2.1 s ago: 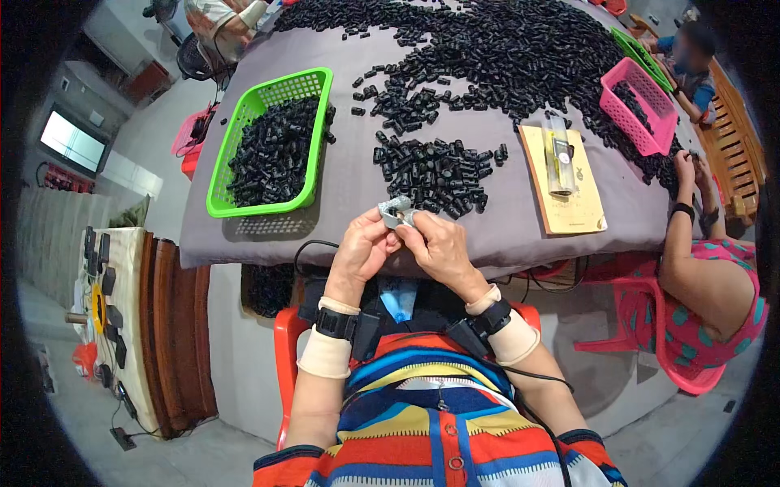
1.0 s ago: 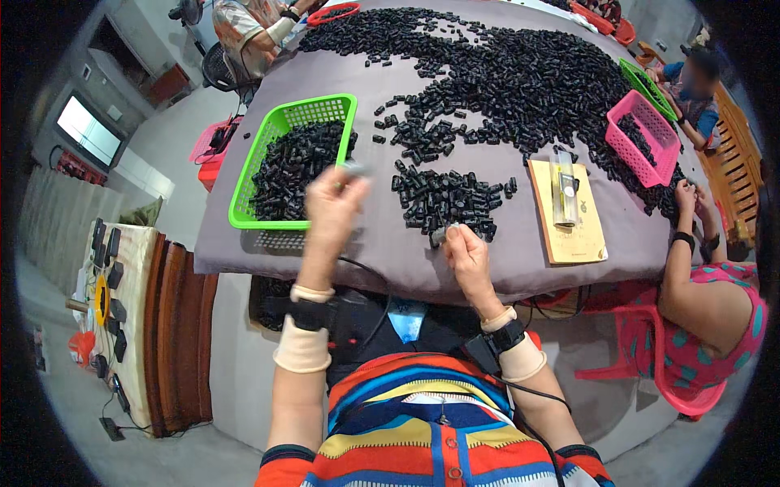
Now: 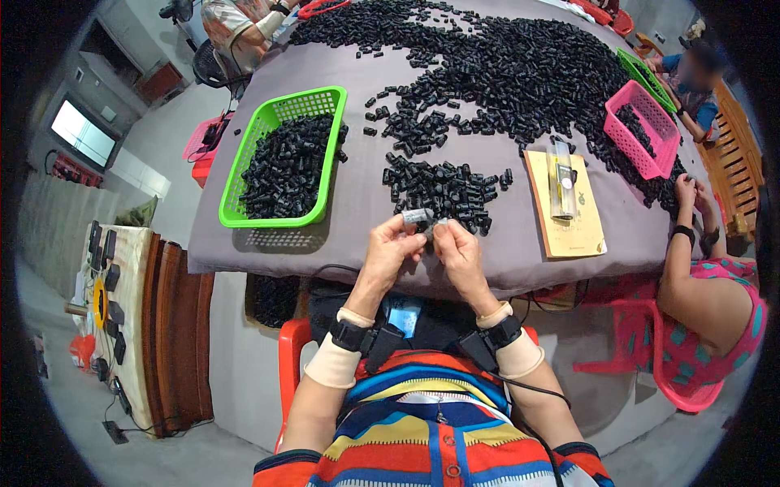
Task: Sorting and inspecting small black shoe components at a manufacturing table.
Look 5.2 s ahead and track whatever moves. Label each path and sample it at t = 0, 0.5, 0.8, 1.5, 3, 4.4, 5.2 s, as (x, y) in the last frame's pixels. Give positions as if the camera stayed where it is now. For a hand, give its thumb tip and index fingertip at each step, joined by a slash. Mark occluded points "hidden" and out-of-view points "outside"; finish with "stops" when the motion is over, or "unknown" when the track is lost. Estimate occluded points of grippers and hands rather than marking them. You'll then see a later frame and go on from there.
small metal trimming blade: (433, 228) (429, 230) (414, 237) (405, 247) (399, 242) (399, 242) (415, 232)
small black shoe component: (420, 226) (410, 232) (406, 235) stops
left hand: (423, 237)/(425, 219) (404, 237)/(409, 222) (399, 236)/(406, 221) (395, 240)/(401, 223) (395, 239)/(404, 226) (396, 237)/(404, 227) (390, 236)/(398, 222)
right hand: (437, 226)/(440, 245) (436, 227)/(439, 245) (421, 243)/(431, 252) (413, 253)/(426, 257) (407, 250)/(418, 254) (405, 249)/(418, 253) (420, 235)/(433, 247)

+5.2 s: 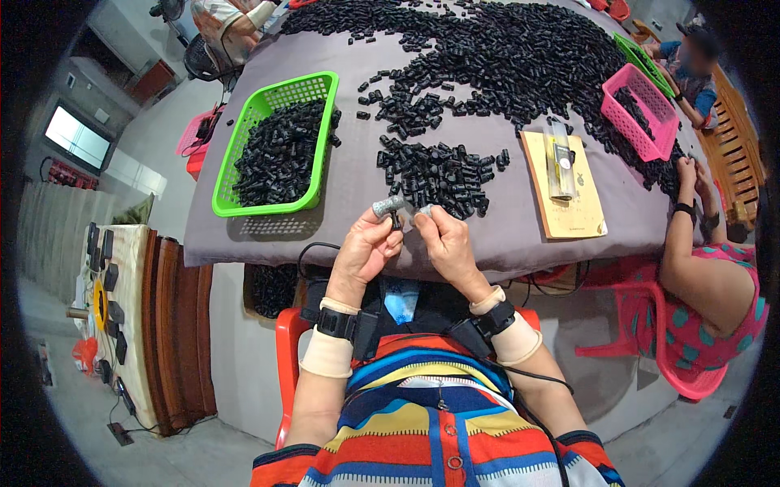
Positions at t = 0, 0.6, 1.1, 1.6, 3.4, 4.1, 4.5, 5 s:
small black shoe component: (397, 219) (396, 214) (323, 167) hidden hidden hidden hidden hidden
small black shoe component: hidden hidden hidden (392, 191) (397, 215) (397, 218) (399, 220) (407, 216)
left hand: (387, 219)/(395, 204) (390, 215)/(396, 203) (328, 174)/(322, 156) (389, 190)/(387, 180) (390, 217)/(395, 202) (390, 218)/(396, 204) (394, 220)/(397, 205) (398, 224)/(402, 209)
right hand: (418, 217)/(431, 229) (421, 218)/(427, 226) (421, 223)/(436, 235) (420, 218)/(433, 231) (411, 232)/(416, 231) (413, 224)/(423, 231) stops

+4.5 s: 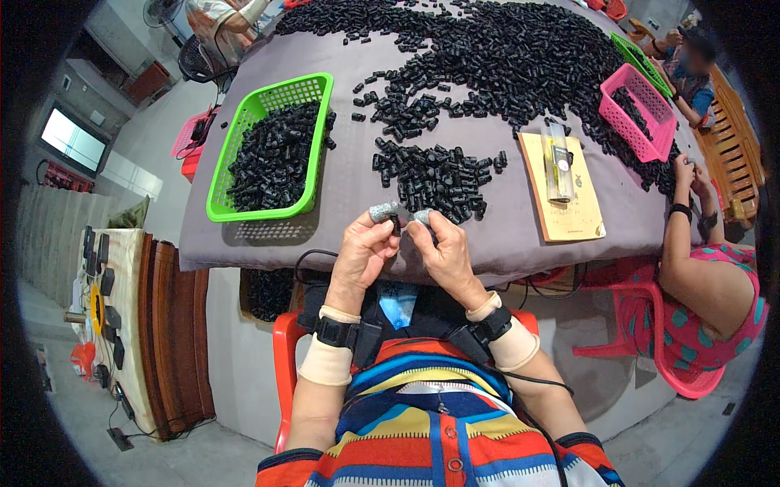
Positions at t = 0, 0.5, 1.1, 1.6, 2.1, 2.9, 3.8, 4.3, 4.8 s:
small metal trimming blade: (409, 218) (414, 211) (396, 230) (394, 230) (392, 228) (420, 220) (423, 204) stops
small black shoe component: (395, 224) (403, 219) (393, 220) (394, 221) (393, 220) (373, 209) hidden hidden hidden
left hand: (390, 224)/(393, 209) (394, 228)/(398, 213) (385, 224)/(391, 210) (386, 226)/(394, 212) (387, 226)/(395, 213) (372, 213)/(371, 196) (408, 232)/(400, 219) (405, 225)/(408, 215) (390, 209)/(399, 201)
right hand: (411, 226)/(424, 231) (410, 226)/(425, 227) (404, 239)/(416, 240) (403, 238)/(412, 239) (400, 237)/(411, 239) (420, 223)/(427, 230) (423, 214)/(429, 225) (415, 223)/(424, 225) (416, 219)/(423, 221)

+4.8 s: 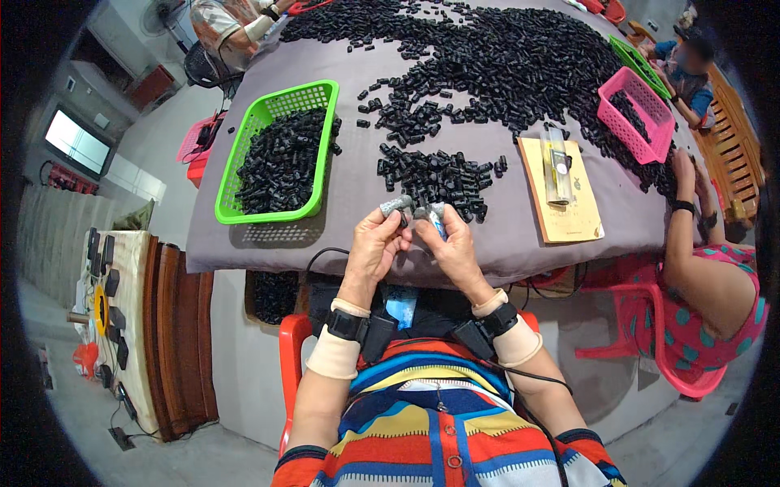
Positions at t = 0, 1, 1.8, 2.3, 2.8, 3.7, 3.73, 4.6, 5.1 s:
small metal trimming blade: (423, 212) (402, 227) (421, 212) (411, 225) (401, 231) (399, 228) (399, 228) (398, 230) (395, 225)
left hand: (395, 212)/(403, 205) (393, 220)/(400, 208) (401, 228)/(408, 214) (392, 221)/(399, 207) stops
right hand: (420, 222)/(426, 224) (408, 237)/(418, 235) (415, 225)/(430, 228) (416, 232)/(427, 234) (408, 239)/(420, 239) (404, 235)/(416, 239) (404, 234)/(416, 239) (405, 238)/(418, 241) (400, 234)/(413, 237)

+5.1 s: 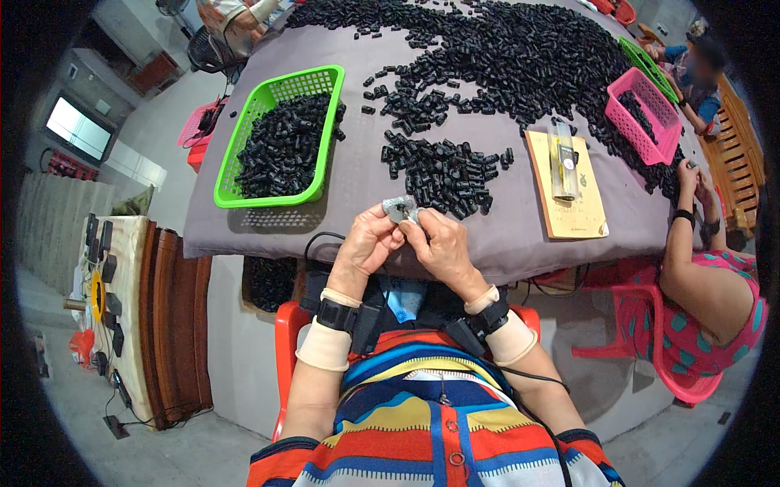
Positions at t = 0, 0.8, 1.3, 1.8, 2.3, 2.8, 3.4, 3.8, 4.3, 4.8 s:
small metal trimming blade: (400, 215) (434, 207) (434, 210) (434, 206) (434, 204) (431, 208) (430, 209) (430, 207) (405, 221) (404, 221)
small black shoe component: hidden hidden (407, 181) (413, 199) (423, 210) (418, 216) (419, 214) (413, 214) (401, 212) (402, 213)
left hand: (397, 215)/(406, 204) (298, 131)/(293, 118) (412, 186)/(401, 179) (410, 202)/(416, 191) (414, 208)/(419, 204) (405, 210)/(414, 213) (411, 212)/(414, 210) (404, 212)/(411, 203) (393, 212)/(402, 198) (397, 217)/(404, 203)
right hand: (405, 225)/(418, 229) (446, 200)/(448, 224) (445, 203)/(444, 225) (438, 208)/(438, 219) (429, 216)/(438, 218) (425, 221)/(437, 221) (422, 221)/(434, 221) (423, 218)/(433, 219) (415, 230)/(424, 231) (413, 229)/(424, 233)

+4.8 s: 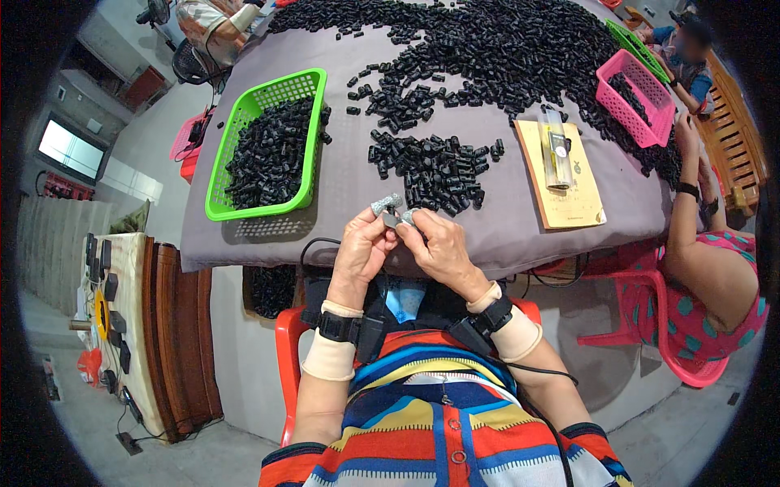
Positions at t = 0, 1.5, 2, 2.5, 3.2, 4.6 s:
small metal trimming blade: (394, 219) (391, 221) (389, 220) (391, 217) (408, 206) (413, 206)
left hand: (386, 215)/(393, 200) (386, 214)/(394, 202) (387, 215)/(394, 204) (387, 212)/(394, 202) (386, 212)/(391, 201) (379, 175)/(381, 162)
right hand: (403, 226)/(415, 229) (399, 228)/(413, 230) (397, 228)/(410, 230) (396, 225)/(411, 229) (415, 211)/(424, 220) (418, 213)/(425, 221)

